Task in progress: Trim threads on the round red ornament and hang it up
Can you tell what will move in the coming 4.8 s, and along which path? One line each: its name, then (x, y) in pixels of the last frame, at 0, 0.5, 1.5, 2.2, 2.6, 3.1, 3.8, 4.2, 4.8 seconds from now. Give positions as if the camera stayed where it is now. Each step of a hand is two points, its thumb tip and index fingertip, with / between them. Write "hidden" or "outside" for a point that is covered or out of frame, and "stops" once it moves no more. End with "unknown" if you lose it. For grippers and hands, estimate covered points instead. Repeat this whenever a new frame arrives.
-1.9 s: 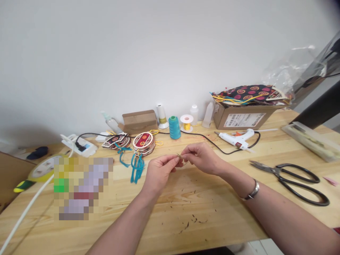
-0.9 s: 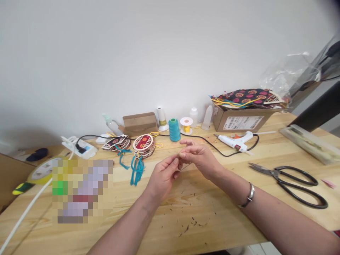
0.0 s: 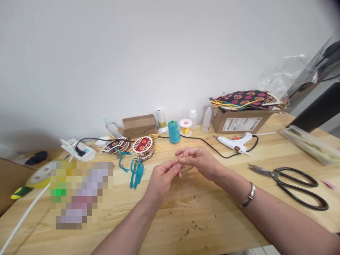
thin olive-green cord: (183, 166) (183, 168) (166, 176) (176, 162) (182, 168) (187, 154) (201, 143) (189, 170) (186, 168)
left hand: (181, 163)/(182, 174) (181, 165)/(184, 171) (155, 150)/(154, 152) (175, 159)/(177, 163) (181, 164)/(184, 169) (181, 163)/(183, 167) (170, 160)/(174, 159) (177, 161)/(181, 151) (181, 163)/(185, 161)
right hand: (179, 161)/(180, 164) (178, 160)/(182, 166) (195, 155)/(195, 161) (180, 159)/(178, 158) (179, 163)/(179, 160) (200, 132)/(202, 137) (212, 123)/(213, 128) (183, 158)/(186, 160) (179, 158)/(182, 160)

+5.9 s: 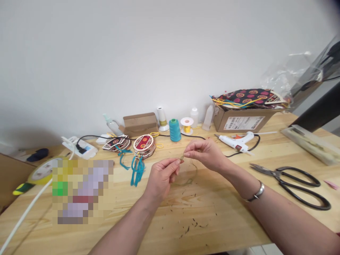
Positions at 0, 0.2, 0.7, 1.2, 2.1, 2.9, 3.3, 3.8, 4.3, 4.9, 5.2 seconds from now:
left hand: (181, 160)/(183, 162) (183, 162)/(184, 164) (184, 165)/(184, 167) (177, 158)/(179, 165) (180, 159)/(181, 162) (177, 159)/(178, 158) (179, 160)/(181, 161) (183, 164)/(185, 169) (183, 163)/(186, 165) (182, 162)/(186, 166) (179, 160)/(181, 164)
right hand: (184, 154)/(185, 156) (184, 158)/(185, 160) (181, 159)/(184, 160) (181, 157)/(180, 160) (181, 156)/(180, 159) (180, 159)/(178, 163) (181, 160)/(180, 164) (181, 158)/(183, 162) (180, 159)/(183, 162) (181, 159)/(184, 163) (183, 150)/(184, 159)

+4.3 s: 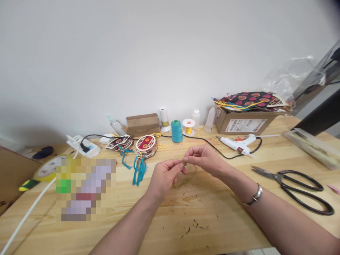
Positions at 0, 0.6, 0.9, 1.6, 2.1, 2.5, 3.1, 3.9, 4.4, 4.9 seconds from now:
left hand: (185, 163)/(187, 166) (184, 163)/(187, 167) (181, 160)/(183, 165) (179, 161)/(182, 165) (180, 160)/(181, 160) (180, 160)/(181, 163) stops
right hand: (182, 160)/(185, 163) (183, 160)/(186, 163) (185, 151)/(186, 160) (184, 159)/(181, 161) (184, 160)/(182, 161) (185, 153)/(184, 162) (183, 161)/(183, 163) (184, 160)/(183, 163) (185, 159)/(183, 163) (185, 157)/(182, 161)

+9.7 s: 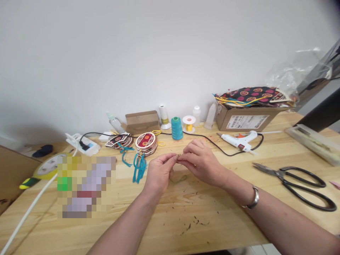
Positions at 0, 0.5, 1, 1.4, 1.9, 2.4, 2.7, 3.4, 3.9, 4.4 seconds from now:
thin olive-green cord: (177, 161) (179, 157) (179, 157) (180, 157) (181, 158) stops
left hand: (180, 155)/(179, 156) (179, 155)/(179, 156) (180, 155)/(179, 156) (180, 156)/(180, 156) (180, 157)/(181, 157) (182, 160)/(183, 156) (181, 160)/(183, 158) (181, 158)/(183, 160) stops
right hand: (180, 161)/(179, 161) (181, 159)/(181, 162) (181, 158)/(181, 161) (182, 158)/(181, 160) (182, 157)/(182, 161) (183, 156)/(183, 161) (183, 156)/(184, 162) (183, 154)/(183, 157) (182, 157)/(183, 160) (183, 157)/(184, 161)

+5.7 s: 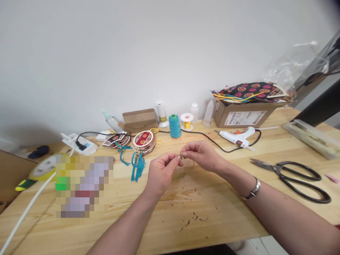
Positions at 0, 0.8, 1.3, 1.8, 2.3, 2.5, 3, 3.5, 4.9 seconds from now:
right hand: (182, 154)/(182, 158) (181, 155)/(180, 157) (182, 154)/(182, 158) (183, 152)/(182, 157) (184, 151)/(182, 156) (184, 151)/(182, 156) (182, 148)/(176, 148) (180, 154)/(179, 156) (180, 155)/(178, 160)

